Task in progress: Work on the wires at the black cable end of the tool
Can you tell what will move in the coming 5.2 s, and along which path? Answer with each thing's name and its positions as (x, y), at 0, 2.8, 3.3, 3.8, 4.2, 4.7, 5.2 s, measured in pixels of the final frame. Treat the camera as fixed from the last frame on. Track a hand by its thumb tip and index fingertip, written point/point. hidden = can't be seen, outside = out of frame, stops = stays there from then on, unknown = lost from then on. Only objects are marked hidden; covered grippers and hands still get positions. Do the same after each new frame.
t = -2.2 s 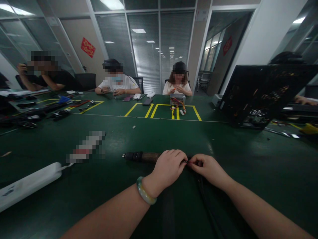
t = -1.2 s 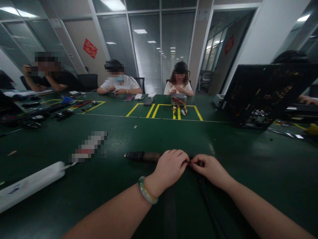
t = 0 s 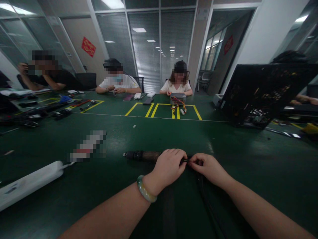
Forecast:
black and brown corded electric screwdriver: (157, 156) hidden hidden (190, 178) (161, 159) (157, 159) (150, 155)
left hand: (185, 163)/(186, 159) (189, 171)/(193, 174) (189, 171)/(195, 171) (204, 209)/(210, 174) (189, 167)/(184, 155) (188, 169)/(185, 157) (180, 162)/(180, 154)

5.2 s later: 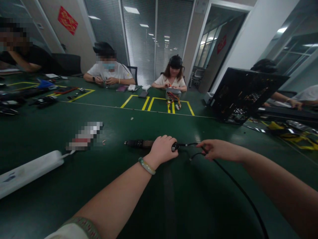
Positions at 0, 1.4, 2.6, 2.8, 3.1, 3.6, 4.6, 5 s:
left hand: (177, 150)/(177, 143) (178, 149)/(179, 145) (180, 151)/(179, 150) stops
right hand: (207, 156)/(196, 147) (185, 154)/(185, 155) (184, 152)/(184, 151) (184, 152)/(184, 152) (185, 152)/(186, 152) (184, 151)/(185, 152) (184, 152)/(183, 152) (183, 154)/(183, 153)

